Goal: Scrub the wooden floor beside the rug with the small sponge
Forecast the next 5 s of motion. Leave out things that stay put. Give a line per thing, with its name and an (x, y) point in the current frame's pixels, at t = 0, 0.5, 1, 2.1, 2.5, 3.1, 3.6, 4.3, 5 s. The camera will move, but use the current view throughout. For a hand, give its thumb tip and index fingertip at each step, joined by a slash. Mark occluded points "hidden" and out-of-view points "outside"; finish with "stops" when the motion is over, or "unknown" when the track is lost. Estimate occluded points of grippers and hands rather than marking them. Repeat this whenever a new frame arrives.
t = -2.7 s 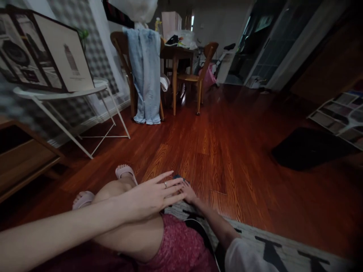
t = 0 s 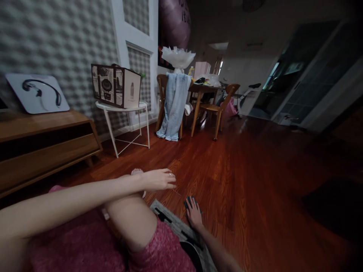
small dark blue-green sponge: (190, 204) (201, 198) (180, 196) (193, 209) (258, 247) (193, 212) (275, 267) (206, 217) (218, 232)
left hand: (168, 186)/(175, 188) (161, 206)/(167, 208) (164, 201)/(167, 205) (167, 180)/(176, 177) (188, 233)/(195, 220) (194, 259)/(200, 238) (194, 263)/(200, 240) stops
right hand: (188, 209)/(185, 200) (195, 197)/(199, 190) (178, 204)/(174, 197) (192, 216)/(189, 207) (250, 245)/(253, 235) (190, 221)/(187, 210) (263, 258)/(270, 251) (207, 224)/(203, 215) (210, 231)/(212, 221)

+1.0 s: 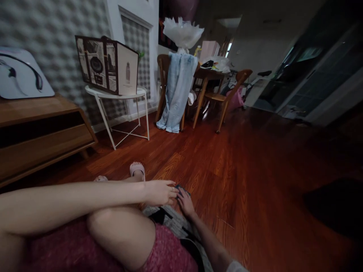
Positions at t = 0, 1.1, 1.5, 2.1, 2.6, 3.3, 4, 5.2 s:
small dark blue-green sponge: (181, 191) (194, 204) (257, 242) (194, 208) (273, 262) (207, 213) (219, 228) (211, 215)
left hand: (166, 204)/(169, 209) (170, 181)/(180, 178) (192, 238)/(199, 224) (197, 262)/(203, 241) (197, 266)/(203, 242) (198, 266)/(202, 243) (198, 268)/(203, 245) outside/(205, 249)
right hand: (179, 199)/(175, 192) (193, 212)/(190, 202) (250, 241)/(253, 231) (190, 217)/(188, 206) (262, 254)/(269, 247) (207, 220)/(204, 210) (210, 227)/(213, 216) (204, 216)/(206, 207)

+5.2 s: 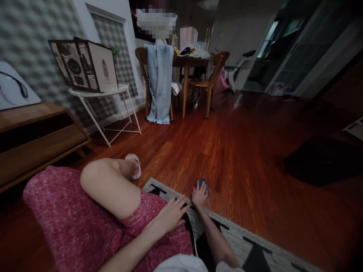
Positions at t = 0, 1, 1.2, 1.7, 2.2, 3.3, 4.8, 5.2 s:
small dark blue-green sponge: (202, 187) (273, 219) (253, 194) (196, 158) (210, 162) (187, 182) (236, 203) (214, 194)
right hand: (195, 189)/(198, 181) (262, 210)/(272, 210) (244, 188)/(251, 186) (191, 160)/(192, 156) (208, 167)/(207, 162) (184, 187)/(183, 179) (229, 204)/(232, 197) (206, 198)/(208, 189)

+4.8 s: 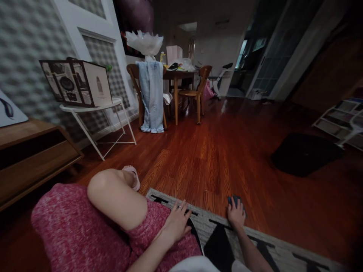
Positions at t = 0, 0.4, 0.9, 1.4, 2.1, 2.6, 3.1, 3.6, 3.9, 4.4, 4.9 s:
small dark blue-green sponge: (235, 203) (214, 198) (227, 197) (218, 199) (240, 201) (207, 196) (206, 190) (233, 207) (188, 193) (243, 201) (205, 197)
right hand: (230, 205)/(231, 198) (207, 202)/(208, 193) (226, 203)/(224, 195) (211, 201)/(212, 192) (235, 204)/(235, 196) (203, 201)/(202, 191) (206, 195)/(202, 189) (226, 209)/(228, 201) (187, 200)/(184, 191) (238, 204)/(238, 197) (199, 199)/(199, 193)

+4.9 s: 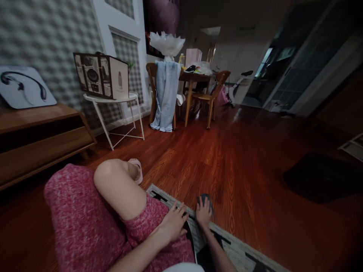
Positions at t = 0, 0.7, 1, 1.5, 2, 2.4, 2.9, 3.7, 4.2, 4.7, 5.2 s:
small dark blue-green sponge: (205, 202) (242, 217) (222, 213) (184, 190) (244, 222) (193, 196) (208, 191) (190, 196) (240, 213) (196, 198) (219, 198)
right hand: (198, 204)/(200, 197) (236, 217)/(238, 210) (215, 213)/(218, 205) (184, 196)/(179, 190) (237, 222)/(239, 214) (191, 203)/(187, 194) (207, 196)/(203, 189) (188, 203)/(185, 195) (237, 216)/(236, 207) (192, 202)/(191, 195) (218, 202)/(216, 196)

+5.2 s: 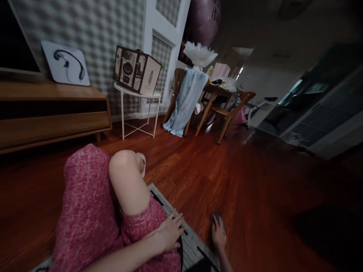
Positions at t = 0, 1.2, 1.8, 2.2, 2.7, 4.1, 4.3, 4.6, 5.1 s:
small dark blue-green sponge: (216, 220) (223, 225) (204, 219) (183, 201) (256, 269) hidden (255, 255) (216, 195) (173, 177)
left hand: (182, 249)/(186, 230) (181, 250)/(184, 231) (182, 251)/(184, 231) (182, 249)/(185, 229) (181, 251)/(184, 231) (181, 254)/(184, 236) (177, 240)/(181, 225) (177, 233)/(180, 215) (176, 222)/(176, 209)
right hand: (214, 224)/(213, 217) (218, 227)/(219, 219) (197, 219)/(201, 210) (181, 208)/(177, 199) (247, 264)/(256, 259) unknown

